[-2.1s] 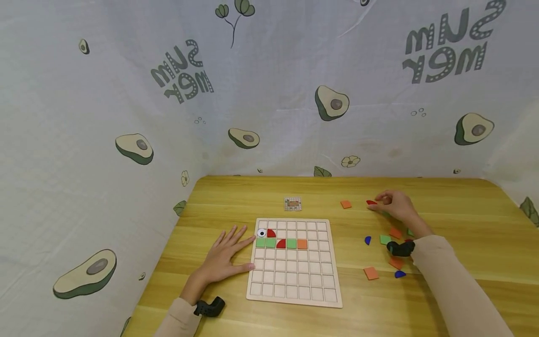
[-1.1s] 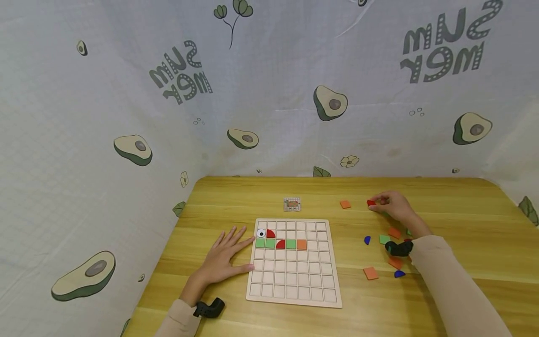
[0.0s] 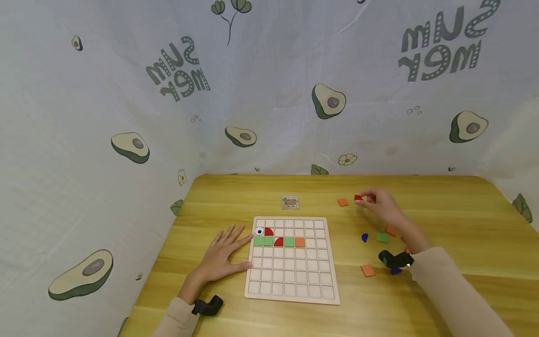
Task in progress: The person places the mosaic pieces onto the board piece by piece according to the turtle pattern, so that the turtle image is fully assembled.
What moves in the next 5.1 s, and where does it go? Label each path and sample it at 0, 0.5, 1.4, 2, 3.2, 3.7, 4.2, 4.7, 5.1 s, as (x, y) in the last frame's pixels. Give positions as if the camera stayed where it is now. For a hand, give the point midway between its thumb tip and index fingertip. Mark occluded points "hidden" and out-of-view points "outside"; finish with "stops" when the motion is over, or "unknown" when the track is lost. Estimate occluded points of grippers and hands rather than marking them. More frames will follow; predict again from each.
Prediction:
red quarter-circle tile: (358, 198) (337, 214) (312, 241) stops
right hand: (368, 201) (347, 218) (320, 245) (319, 246) (327, 239) (352, 234) (388, 236) (396, 239) (395, 240)

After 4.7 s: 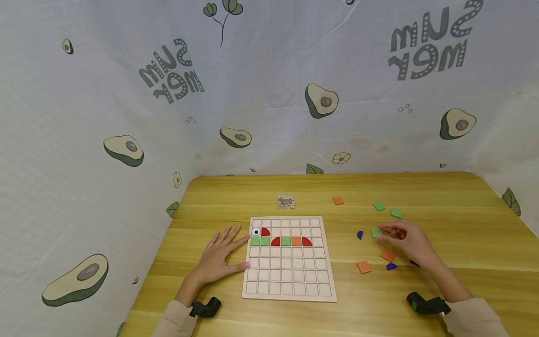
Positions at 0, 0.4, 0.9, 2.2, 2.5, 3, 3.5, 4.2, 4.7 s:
green square tile: (376, 233) (377, 233) (376, 234) (356, 229) (335, 229) (305, 232) (283, 241) (267, 247) (266, 251)
right hand: (390, 235) (390, 236) (390, 237) (369, 234) (348, 233) (316, 236) (293, 244) (277, 252) (275, 254)

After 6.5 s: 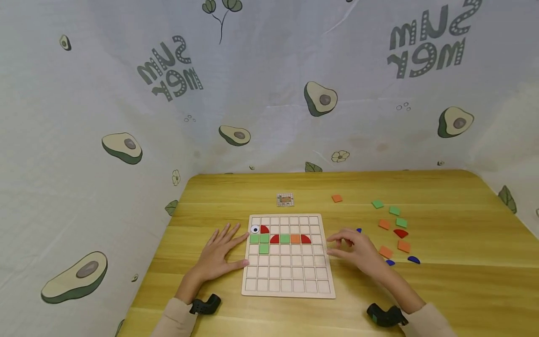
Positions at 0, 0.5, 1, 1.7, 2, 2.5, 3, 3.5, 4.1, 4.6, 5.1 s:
orange square tile: (362, 264) (362, 264) (362, 264) (362, 264) (362, 264) (358, 258) (346, 248) (321, 242) (290, 238) (276, 247) (274, 248)
right hand: (338, 249) (367, 256) (376, 263) (375, 266) (375, 267) (370, 262) (359, 252) (333, 244) (301, 242) (287, 249) (286, 251)

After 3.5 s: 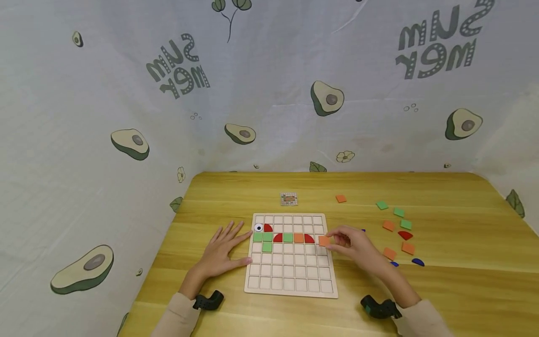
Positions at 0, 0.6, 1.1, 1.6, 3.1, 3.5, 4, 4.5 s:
orange square tile: (324, 242) (294, 237) (280, 245) stops
right hand: (337, 245) (304, 241) (290, 248) (289, 250) (299, 240) (324, 220) (347, 204) (352, 198)

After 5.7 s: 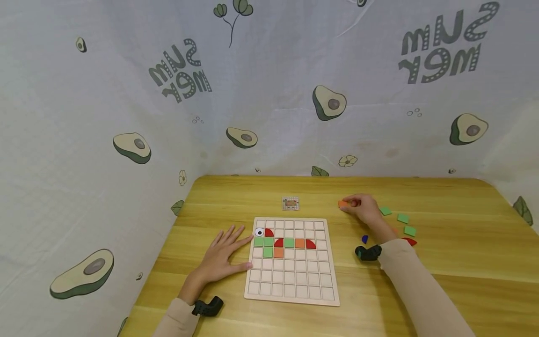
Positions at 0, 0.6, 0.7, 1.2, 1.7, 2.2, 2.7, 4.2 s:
orange square tile: (343, 204) (344, 204) (344, 203) (342, 200) (326, 204) (308, 226) (296, 243) (289, 253)
right hand: (353, 204) (355, 204) (355, 204) (352, 201) (337, 207) (318, 229) (305, 246) (297, 256)

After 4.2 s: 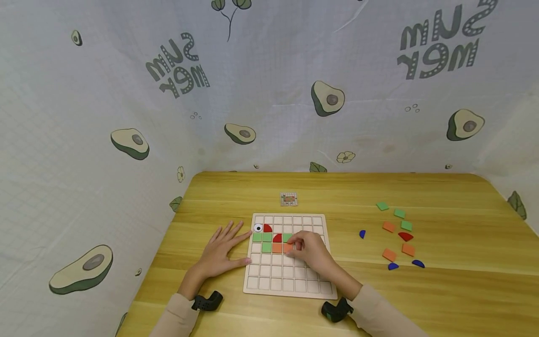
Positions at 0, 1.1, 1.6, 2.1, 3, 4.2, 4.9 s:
right hand: (296, 251) (322, 227) (359, 210) (384, 201) (395, 203) (395, 207) (395, 207)

